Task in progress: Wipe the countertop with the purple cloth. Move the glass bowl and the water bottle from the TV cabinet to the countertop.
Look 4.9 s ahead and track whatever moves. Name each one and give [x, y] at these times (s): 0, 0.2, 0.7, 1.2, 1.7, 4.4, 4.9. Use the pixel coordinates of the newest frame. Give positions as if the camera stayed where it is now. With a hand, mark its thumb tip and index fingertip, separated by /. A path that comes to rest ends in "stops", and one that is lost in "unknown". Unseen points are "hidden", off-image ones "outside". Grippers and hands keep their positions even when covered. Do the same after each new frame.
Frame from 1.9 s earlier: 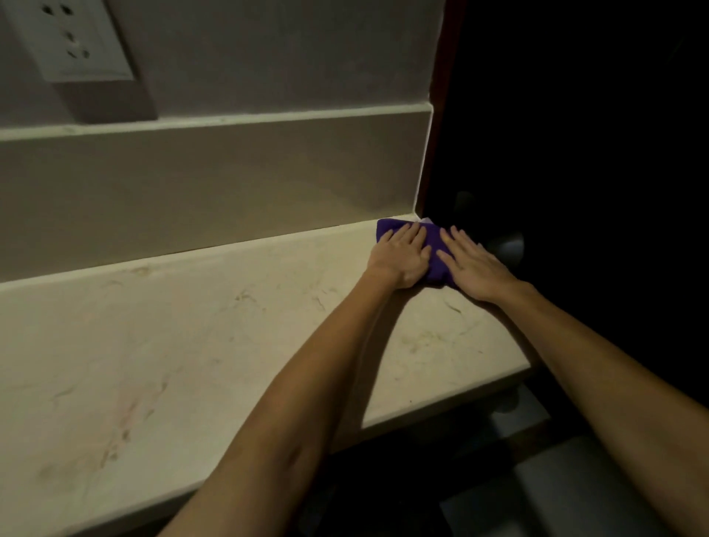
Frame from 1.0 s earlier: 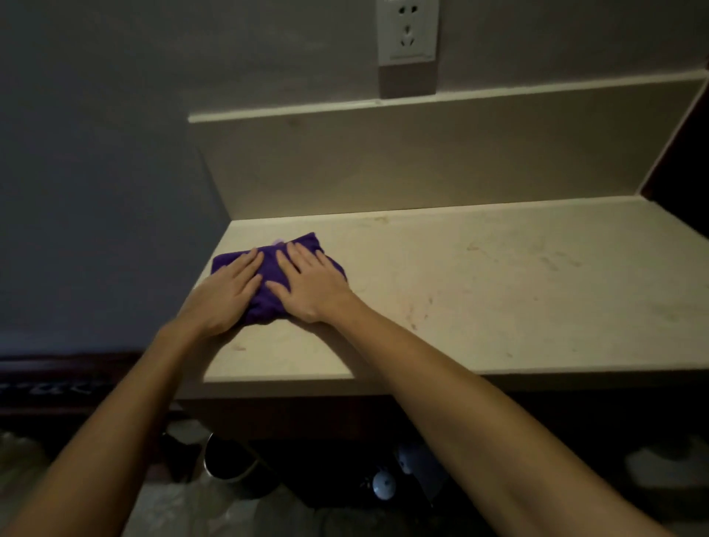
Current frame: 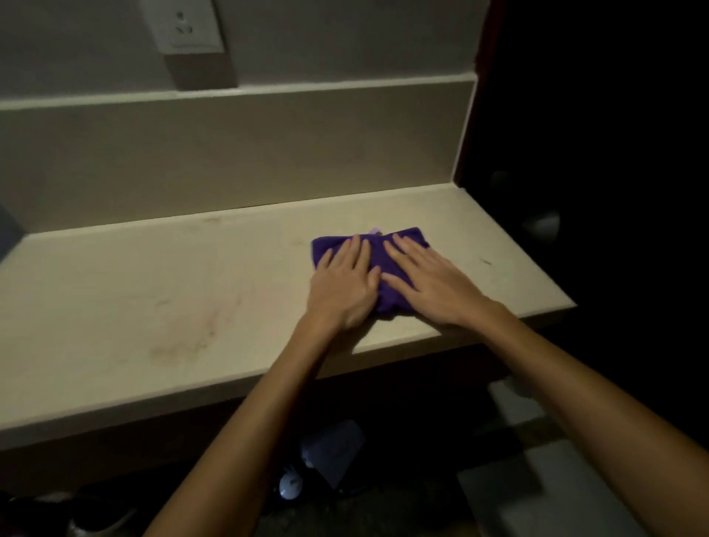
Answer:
purple cloth: [378, 271] [487, 267] [424, 283] [48, 359] [50, 352] hidden hidden
left hand: [377, 265]/[367, 240] [488, 261]/[476, 237] [414, 280]/[415, 250] [2, 370]/[28, 328] [30, 352]/[34, 321] outside outside
right hand: [385, 272]/[388, 240] [497, 271]/[499, 241] [429, 283]/[438, 251] [39, 362]/[59, 317] [58, 345]/[64, 308] unknown

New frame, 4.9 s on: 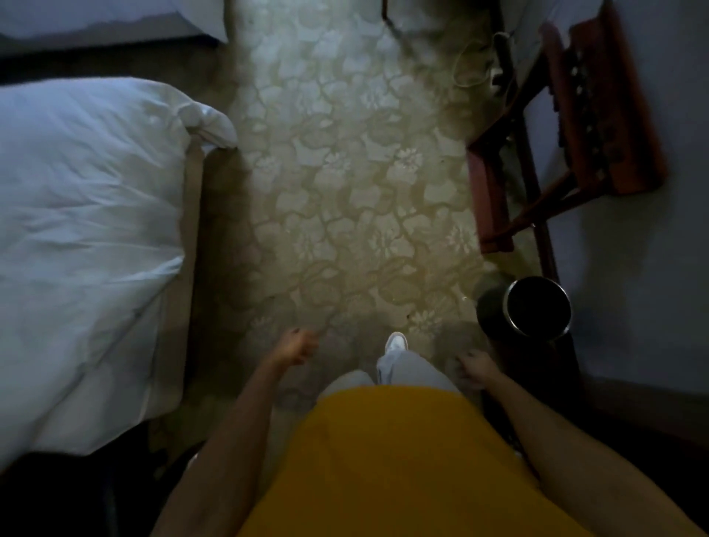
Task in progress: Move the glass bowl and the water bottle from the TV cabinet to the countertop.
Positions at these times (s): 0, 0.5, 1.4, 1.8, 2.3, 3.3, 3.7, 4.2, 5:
left hand: [308, 332]/[316, 343] [312, 257]/[314, 266] [285, 62]/[289, 76] outside outside outside outside outside outside
right hand: [459, 361]/[457, 373] [434, 193]/[431, 203] outside outside outside outside outside outside outside

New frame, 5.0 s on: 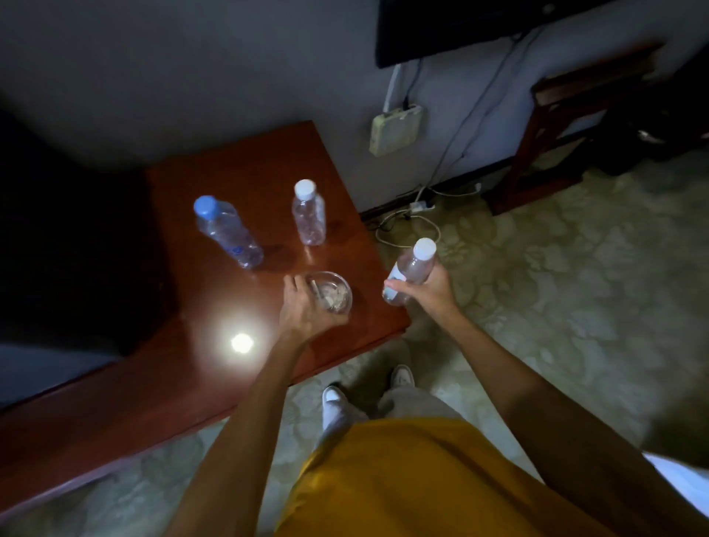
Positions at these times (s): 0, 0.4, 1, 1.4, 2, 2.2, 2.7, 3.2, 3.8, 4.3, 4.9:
small glass bowl: [327, 295] [485, 260] outside outside outside outside outside outside outside outside outside
white-capped clear bottle: [409, 272] [560, 289] outside outside outside outside outside outside outside outside outside
left hand: [351, 320]/[306, 282] [502, 290]/[473, 236] outside outside outside outside outside outside outside outside outside
right hand: [387, 286]/[409, 262] [539, 287]/[566, 276] outside outside outside outside outside outside outside outside outside

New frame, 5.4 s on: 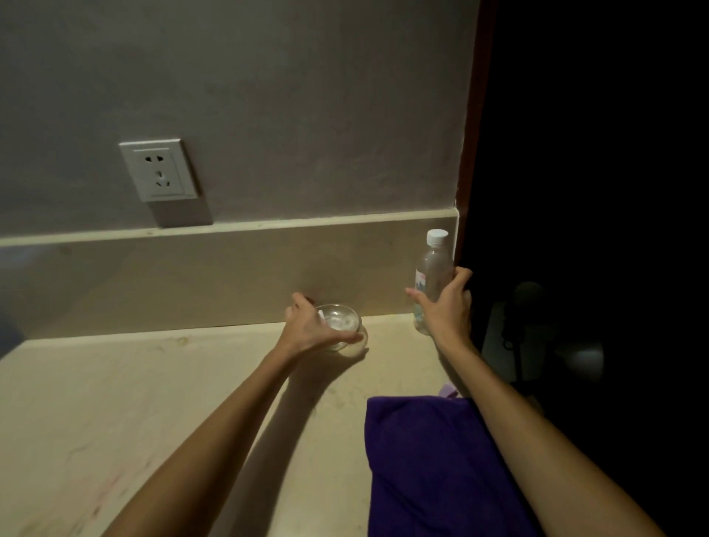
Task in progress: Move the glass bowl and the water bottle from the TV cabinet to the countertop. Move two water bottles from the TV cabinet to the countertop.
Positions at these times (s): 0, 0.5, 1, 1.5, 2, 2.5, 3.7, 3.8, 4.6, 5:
left hand: [362, 337]/[312, 302] [352, 323]/[302, 300] outside unknown
right hand: [406, 291]/[451, 271] [421, 305]/[469, 289] [77, 451]/[105, 420] outside outside outside outside outside outside outside

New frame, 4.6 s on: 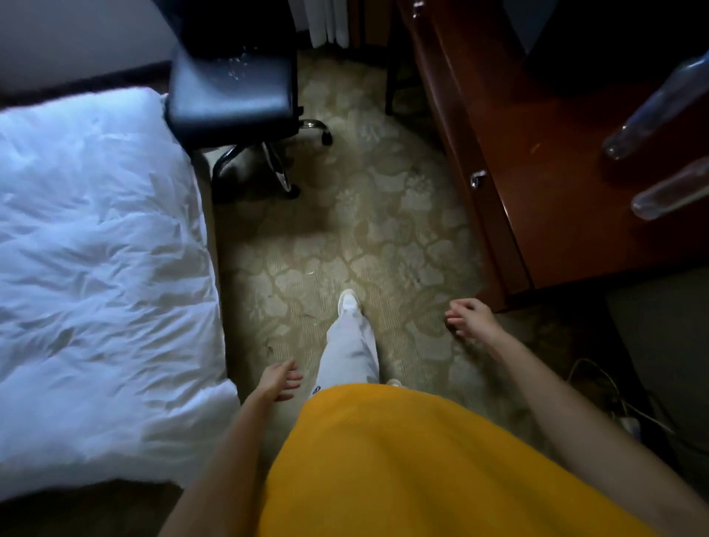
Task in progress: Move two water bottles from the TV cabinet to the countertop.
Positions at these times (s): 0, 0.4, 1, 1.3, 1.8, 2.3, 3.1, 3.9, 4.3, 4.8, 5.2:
blue-capped clear bottle: [659, 107] [659, 107] [659, 107] [649, 127] [645, 151] [607, 292] outside outside outside hidden hidden
white-capped clear bottle: [676, 189] [676, 189] [676, 189] [684, 197] [653, 228] [510, 374] outside outside outside hidden hidden
left hand: [292, 365]/[291, 376] [357, 175]/[357, 188] [587, 120]/[587, 98] [635, 136]/[643, 114] [653, 158]/[649, 160] [600, 299]/[613, 301] outside outside outside unknown
right hand: [453, 306]/[452, 309] [482, 273]/[480, 277] [624, 197]/[659, 233] [658, 177]/[700, 211] [650, 204]/[670, 242] [533, 355]/[506, 388] outside outside outside unknown

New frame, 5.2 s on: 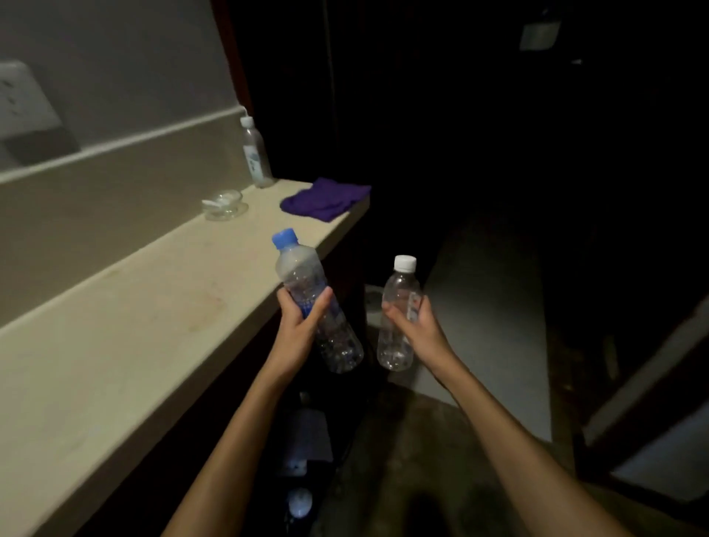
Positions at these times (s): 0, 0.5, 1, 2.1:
blue-capped clear bottle: [316, 301] [243, 166] [232, 155] [209, 166]
white-capped clear bottle: [400, 314] [297, 157] [259, 155] [236, 166]
left hand: [326, 294]/[307, 287] [248, 152]/[225, 149] [245, 148]/[220, 147] [231, 170]/[196, 161]
right hand: [384, 308]/[398, 295] [286, 153]/[296, 147] [250, 152]/[250, 146] [237, 177]/[245, 165]

